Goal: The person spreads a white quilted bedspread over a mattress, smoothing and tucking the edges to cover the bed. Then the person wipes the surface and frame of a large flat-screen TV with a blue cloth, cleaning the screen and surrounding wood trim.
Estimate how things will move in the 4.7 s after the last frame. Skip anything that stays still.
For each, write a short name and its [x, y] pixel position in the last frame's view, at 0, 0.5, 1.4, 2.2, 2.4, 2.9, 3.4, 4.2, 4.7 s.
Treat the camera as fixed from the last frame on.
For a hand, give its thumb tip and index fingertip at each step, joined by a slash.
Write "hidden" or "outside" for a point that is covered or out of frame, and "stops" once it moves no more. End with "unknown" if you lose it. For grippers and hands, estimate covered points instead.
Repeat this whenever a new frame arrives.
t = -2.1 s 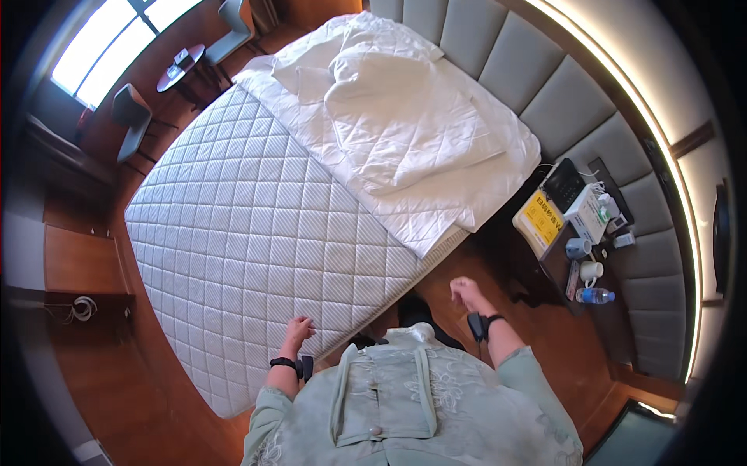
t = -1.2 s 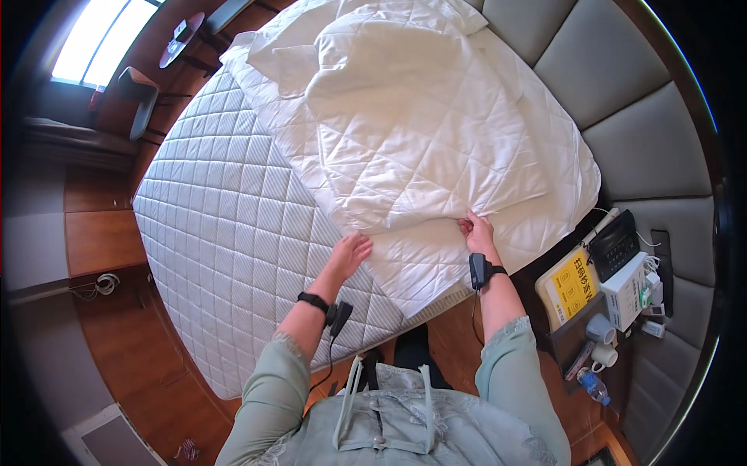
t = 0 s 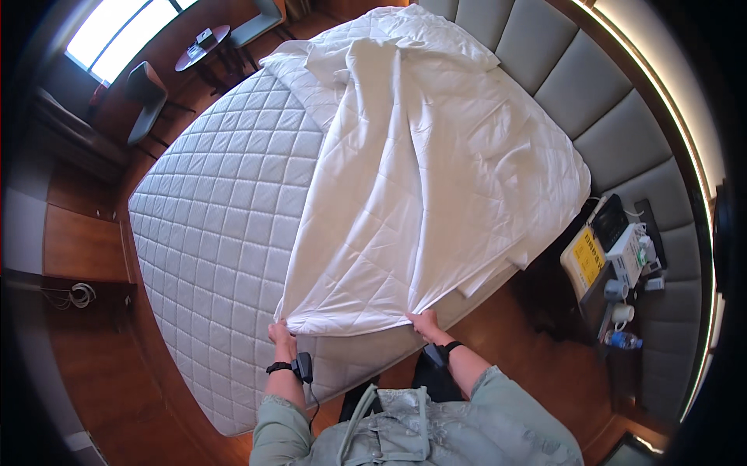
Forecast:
white quilted bedspread: [391, 198] [347, 242] [338, 245] [266, 302] [259, 299] [266, 293] [254, 326] [238, 347] [245, 336]
left hand: [284, 320]/[280, 318] [247, 373]/[246, 373] [223, 357]/[225, 357] [216, 397]/[216, 395] [215, 400]/[215, 400] [207, 376]/[200, 377] [201, 376]/[199, 380] [198, 390]/[212, 394] [203, 390]/[210, 387]
right hand: [405, 315]/[413, 322] [369, 317]/[367, 316] [406, 317]/[412, 323] [357, 368]/[362, 369] [332, 372]/[341, 369] [292, 390]/[296, 393] [273, 403]/[277, 405] [285, 418]/[292, 419] [223, 419]/[225, 406]

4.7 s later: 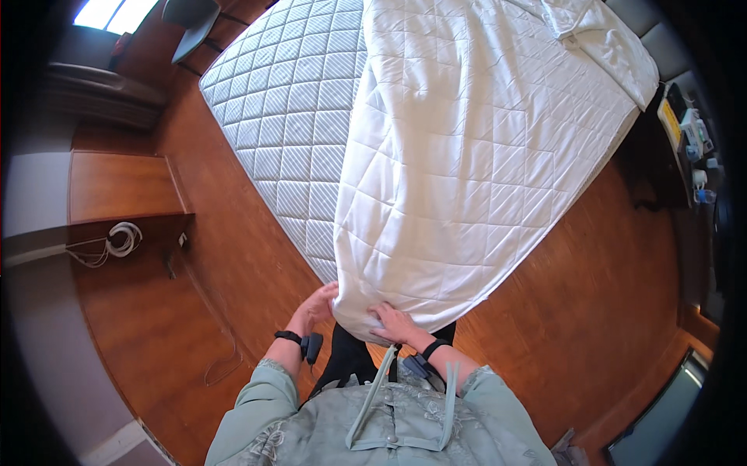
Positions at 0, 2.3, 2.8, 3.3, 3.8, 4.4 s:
white quilted bedspread: [473, 128] [444, 106] [423, 127] [420, 133] [423, 144] [421, 110]
left hand: [341, 291]/[349, 285] [285, 233]/[299, 234] [283, 187]/[299, 197] [271, 193]/[284, 201] [276, 189]/[289, 198] [282, 200]/[292, 197]
right hand: [372, 334]/[372, 311] [358, 350]/[369, 347] [353, 325]/[356, 319] [356, 320]/[361, 315] [392, 369]/[396, 357] [334, 312]/[320, 305]

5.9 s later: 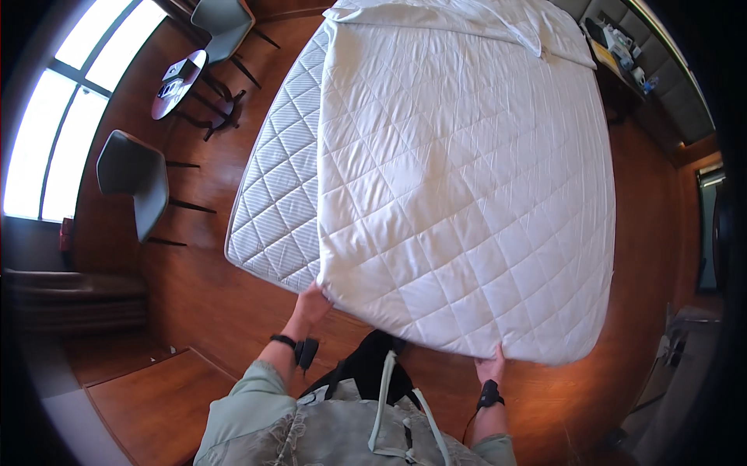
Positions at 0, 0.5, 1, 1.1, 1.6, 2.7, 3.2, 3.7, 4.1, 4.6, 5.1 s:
white quilted bedspread: [461, 146] [479, 168] [448, 140] [435, 127] [427, 110] [398, 133] [380, 137] [406, 116] [406, 99] [459, 119] [459, 119]
left hand: [323, 287]/[333, 278] [352, 262]/[369, 258] [367, 277]/[373, 259] [363, 276]/[373, 250] [342, 199]/[339, 203] [252, 234]/[255, 238] [236, 251]/[236, 255] [241, 262]/[251, 242] [234, 220]/[242, 219] [208, 168]/[214, 170] [193, 172]/[195, 175]
right hand: [499, 345]/[492, 341] [424, 326]/[412, 320] [389, 287]/[388, 276] [396, 297]/[394, 284] [395, 316]/[391, 310] [317, 304]/[315, 304] [322, 301]/[320, 304] [314, 302]/[319, 303] [281, 271]/[288, 259] [266, 254]/[292, 256] [286, 241]/[292, 238]

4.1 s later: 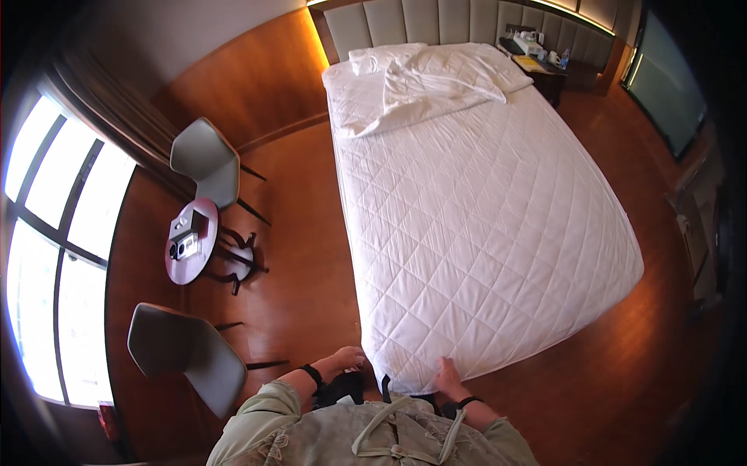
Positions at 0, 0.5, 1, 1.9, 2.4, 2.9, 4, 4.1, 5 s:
white quilted bedspread: [432, 91] [432, 91] [432, 91] [432, 91] [441, 103] [438, 102] [459, 136] [436, 129] [464, 136]
left hand: [363, 360]/[364, 356] [288, 325]/[292, 324] [261, 334]/[265, 337] [284, 200]/[286, 203] [373, 136]/[374, 134] [390, 136]/[391, 136] [350, 173]/[352, 172] [353, 173]/[355, 172] [386, 169]/[389, 170]
right hand: [437, 373]/[437, 361] [411, 371]/[431, 359] [412, 352]/[415, 347] [385, 286]/[389, 286] [378, 200]/[383, 202] [385, 110]/[392, 102] [447, 210]/[450, 211] [446, 209]/[451, 211] [495, 197]/[497, 207]

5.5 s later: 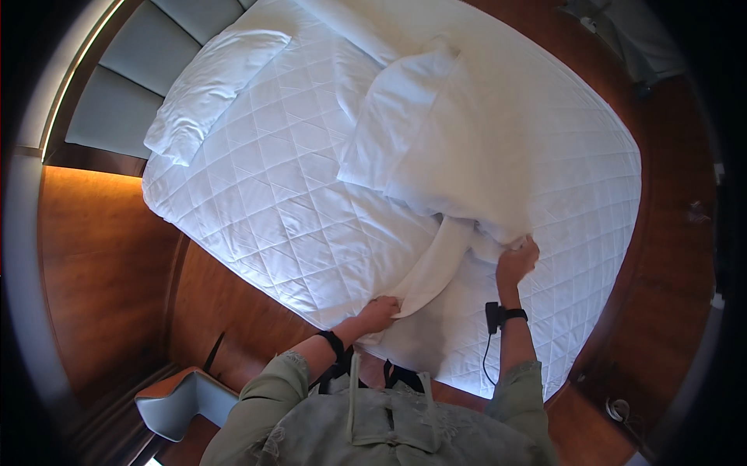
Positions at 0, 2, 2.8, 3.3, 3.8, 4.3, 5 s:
white quilted bedspread: [414, 151] [519, 256] [457, 270] [489, 299] [524, 360] [518, 343] [536, 354]
left hand: [393, 318]/[396, 315] [371, 339]/[379, 335] [406, 362]/[408, 361] [428, 369]/[445, 361] [395, 377]/[396, 364] [460, 395]/[471, 382] [502, 403]/[508, 392]
right hand: [516, 245]/[526, 237] [515, 346]/[511, 345] [544, 380]/[556, 384] [555, 386]/[553, 387] [572, 381]/[574, 377] [545, 379]/[552, 373] [537, 382]/[536, 382]

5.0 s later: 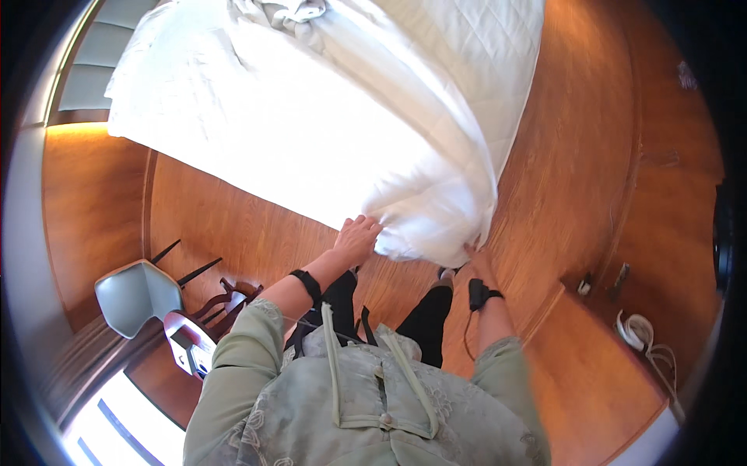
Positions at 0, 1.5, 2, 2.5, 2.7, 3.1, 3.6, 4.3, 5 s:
white quilted bedspread: [321, 111] [291, 62] [294, 57] [322, 55] [329, 63] [339, 41] [346, 40] outside outside
left hand: [373, 244]/[381, 227] [470, 136]/[470, 138] [472, 151]/[469, 144] [516, 150]/[515, 149] [514, 143]/[513, 142] [510, 140]/[512, 141] [507, 144]/[504, 142] [539, 23]/[522, 11] [531, 3]/outside
right hand: [465, 239]/[468, 244] [441, 90]/[438, 94] [379, 22]/[382, 27] [502, 22]/[500, 22] [516, 24]/[511, 23] outside [542, 11]/[537, 14] outside outside

